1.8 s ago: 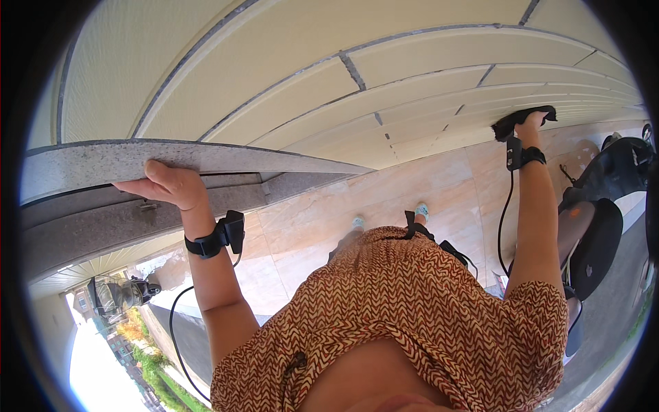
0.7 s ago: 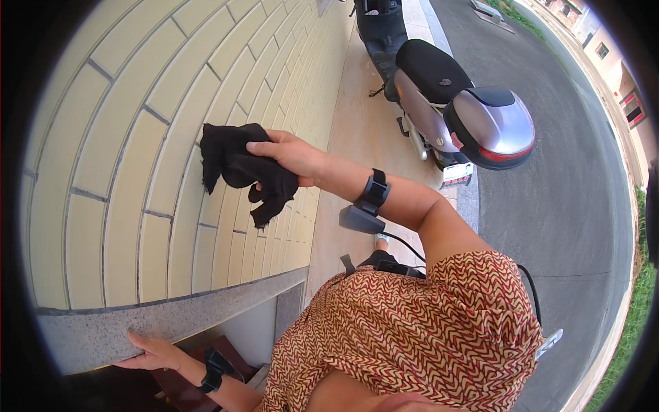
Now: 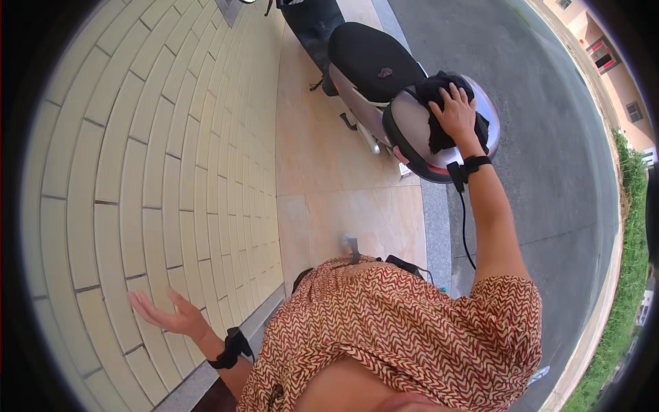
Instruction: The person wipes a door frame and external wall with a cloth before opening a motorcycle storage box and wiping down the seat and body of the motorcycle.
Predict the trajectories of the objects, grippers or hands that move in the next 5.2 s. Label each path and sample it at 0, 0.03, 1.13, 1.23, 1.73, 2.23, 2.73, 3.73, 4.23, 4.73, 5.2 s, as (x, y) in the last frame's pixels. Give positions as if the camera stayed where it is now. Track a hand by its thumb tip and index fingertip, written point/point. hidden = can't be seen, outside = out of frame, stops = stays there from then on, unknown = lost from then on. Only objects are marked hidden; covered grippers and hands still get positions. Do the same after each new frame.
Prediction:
black cleaning cloth: (445, 107) (457, 105) (409, 127) (401, 143) (401, 132) (418, 141) (429, 180) (424, 180) (433, 200) (413, 199) (401, 136)
silver motorcycle storage box lid: (443, 126) (443, 126) (443, 126) (443, 126) (443, 126) (443, 126) (443, 126) (443, 126) (443, 126) (443, 126) (357, 108)
left hand: (164, 287)/(139, 289) (177, 269)/(152, 267) (332, 200)/(327, 182) (329, 206)/(320, 191) (306, 208)/(307, 206) (321, 207)/(316, 202) (336, 206)/(332, 200) (329, 207)/(330, 210) (339, 195)/(344, 203) (327, 205)/(328, 211) (326, 153)/(300, 127)
right hand: (432, 104)/(444, 88) (447, 98)/(459, 85) (412, 110)/(419, 115) (408, 118)/(410, 125) (392, 121)/(396, 123) (414, 127)/(415, 129) (428, 160)/(429, 162) (421, 163)/(424, 163) (428, 181)/(427, 183) (408, 179)/(406, 184) (392, 114)/(385, 114)

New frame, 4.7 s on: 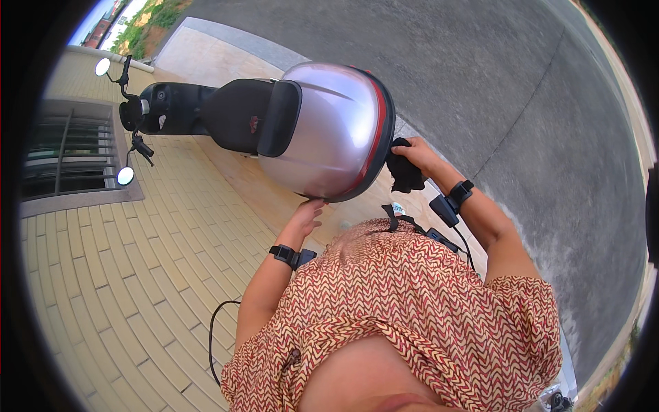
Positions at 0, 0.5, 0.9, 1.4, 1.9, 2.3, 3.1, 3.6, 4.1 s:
black cleaning cloth: (404, 169) (358, 128) (291, 78) (418, 26) (426, 74) (405, 146) (389, 54) (395, 68) (309, 135)
silver motorcycle storage box lid: (327, 132) (299, 100) (309, 113) (362, 68) (343, 77) (318, 81) (347, 57) (362, 68) (360, 67)
left hand: (318, 199)/(323, 200) (282, 182)/(244, 163) (287, 100)/(269, 76) (321, 84)/(318, 54) (315, 91)/(310, 61) (282, 94)/(270, 67) (310, 64)/(298, 39) (324, 83)/(311, 54) (318, 80)/(306, 53)
right hand: (392, 149)/(391, 153) (335, 107)/(329, 105) (268, 51)/(274, 36) (384, 9)/(382, 12) (411, 56)/(415, 49) (368, 163)/(359, 141) (359, 45)/(390, 29) (357, 87)/(377, 55) (296, 116)/(294, 100)

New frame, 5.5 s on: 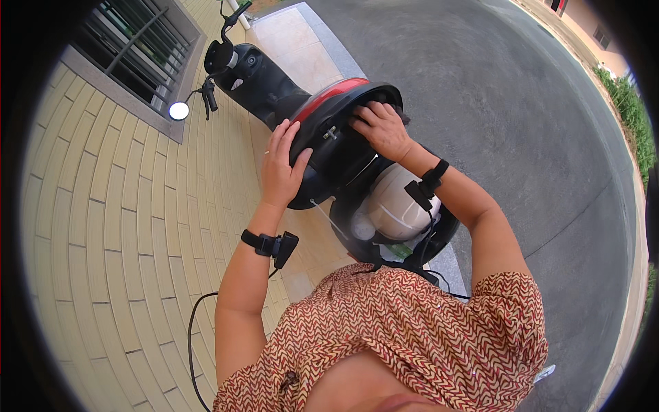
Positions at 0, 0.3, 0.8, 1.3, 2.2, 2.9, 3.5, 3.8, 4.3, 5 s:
black cleaning cloth: (369, 115) (396, 128) (322, 200) (387, 198) (355, 184) (358, 167) (321, 156) (319, 185) (345, 166) (366, 161)
silver motorcycle storage box lid: (338, 139) (345, 141) (350, 134) (312, 149) (257, 168) stops
pale pink helmet with clear visor: (399, 204) (399, 204) (399, 204) (399, 204) (399, 204) (339, 198) (333, 207) (337, 205) (321, 209) (328, 201)
left hand: (311, 149)/(299, 124) (318, 149)/(306, 123) (323, 143)/(311, 118) (297, 155)/(282, 131) (308, 212)/(300, 211) (281, 223)/(282, 222) (300, 204)/(307, 197) (269, 201)/(306, 188) (308, 204)/(319, 199) (298, 200)/(313, 203)
right hand: (366, 130)/(355, 121) (387, 136)/(383, 130) (320, 200)/(313, 186) (383, 188)/(378, 155) (364, 178)/(362, 151) (364, 168)/(364, 147) (323, 171)/(320, 149) (309, 221)/(296, 200) (339, 182)/(341, 158) (359, 168)/(365, 151)

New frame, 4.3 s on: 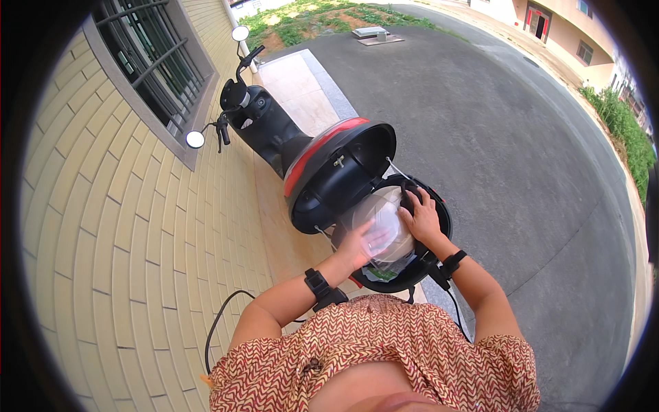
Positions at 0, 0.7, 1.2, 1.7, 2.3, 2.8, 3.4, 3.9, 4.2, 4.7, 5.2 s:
black cleaning cloth: (410, 200) (427, 203) (394, 209) (438, 197) (422, 194) (428, 206) (421, 211) (427, 224) (381, 278) (381, 269) (383, 282)
pale pink helmet with clear visor: (381, 225) (386, 222) (385, 232) (404, 217) (406, 225) (409, 226) (405, 222) (399, 222) (398, 226) (418, 228) (412, 227)
left hand: (366, 219)/(375, 220) (357, 213)/(368, 222) (357, 223)/(363, 225) (367, 221)/(376, 220) (381, 239)/(392, 225) (381, 259)/(397, 252) (377, 274)/(394, 266) (342, 243)/(329, 231) (353, 256)/(348, 248) (362, 267)/(368, 260) (354, 261)/(356, 248)
right hand: (400, 211)/(408, 191) (420, 207)/(429, 195) (393, 230)/(391, 213) (434, 194)/(436, 188) (421, 202)/(420, 191) (426, 190)/(428, 181) (425, 211)/(422, 199) (431, 229)/(428, 219) (375, 273)/(370, 268) (376, 248)/(373, 240) (389, 281)/(378, 271)

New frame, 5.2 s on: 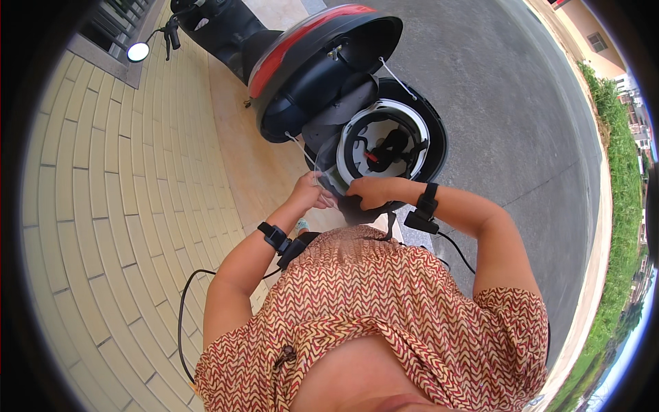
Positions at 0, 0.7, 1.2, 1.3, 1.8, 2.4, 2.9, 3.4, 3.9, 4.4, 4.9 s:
black cleaning cloth: (357, 208) (400, 95) (411, 114) (408, 118) (405, 100) (356, 82) (377, 82) (424, 60) (361, 119) (382, 99) (398, 114)
pale pink helmet with clear visor: (379, 144) (382, 145) (366, 146) (363, 147) (360, 138) (367, 136) (373, 135) (358, 129) (354, 150) (369, 152) (362, 145)
left hand: (320, 190)/(320, 174) (317, 180)/(317, 166) (299, 179)/(296, 158) (297, 182)/(290, 161) (294, 164)/(288, 149) (312, 159)/(310, 143) (343, 178)/(339, 148) (307, 154)/(320, 140) (326, 168)/(331, 145) (328, 175)/(329, 152) (311, 167)/(318, 149)
right hand: (363, 207)/(348, 196) (407, 117)/(408, 97) (411, 126)/(417, 127) (406, 133)/(413, 128) (408, 110)/(411, 102) (357, 90)/(367, 76) (381, 76)/(377, 77) (443, 50)/(429, 50) (348, 142)/(346, 111) (382, 107)/(384, 99) (392, 108)/(394, 109)

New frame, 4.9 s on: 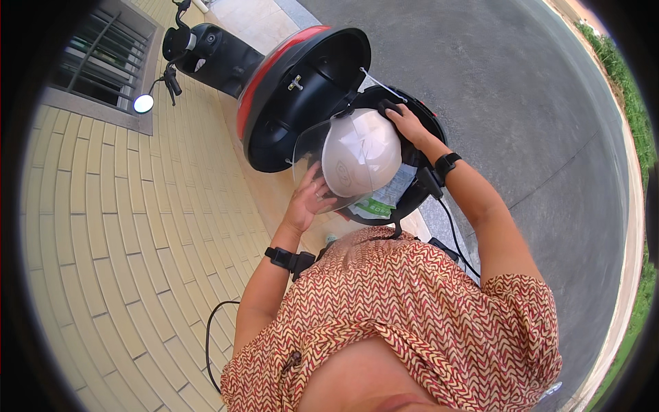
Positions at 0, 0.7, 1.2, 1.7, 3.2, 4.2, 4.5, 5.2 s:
black cleaning cloth: (394, 115) (404, 115) (413, 105) (403, 112) (413, 116) (412, 115) (401, 124) (406, 120)
pale pink helmet with clear visor: (357, 154) (345, 145) (359, 147) (352, 160) (352, 160) (352, 160) (352, 160) (342, 170)
left hand: (316, 183)/(321, 163) (297, 167)/(316, 163) (337, 184)/(312, 168) (336, 182)/(315, 169) (343, 167)/(319, 144) (336, 155)/(315, 148) (314, 159)/(298, 157) (306, 144)/(309, 137)
right hand: (386, 110)/(389, 110) (401, 93)/(395, 98) (412, 87)/(408, 89) (399, 105)/(403, 100) (408, 99)/(415, 93) (409, 89)/(416, 88) (400, 98)/(406, 99) (399, 112)/(409, 103)

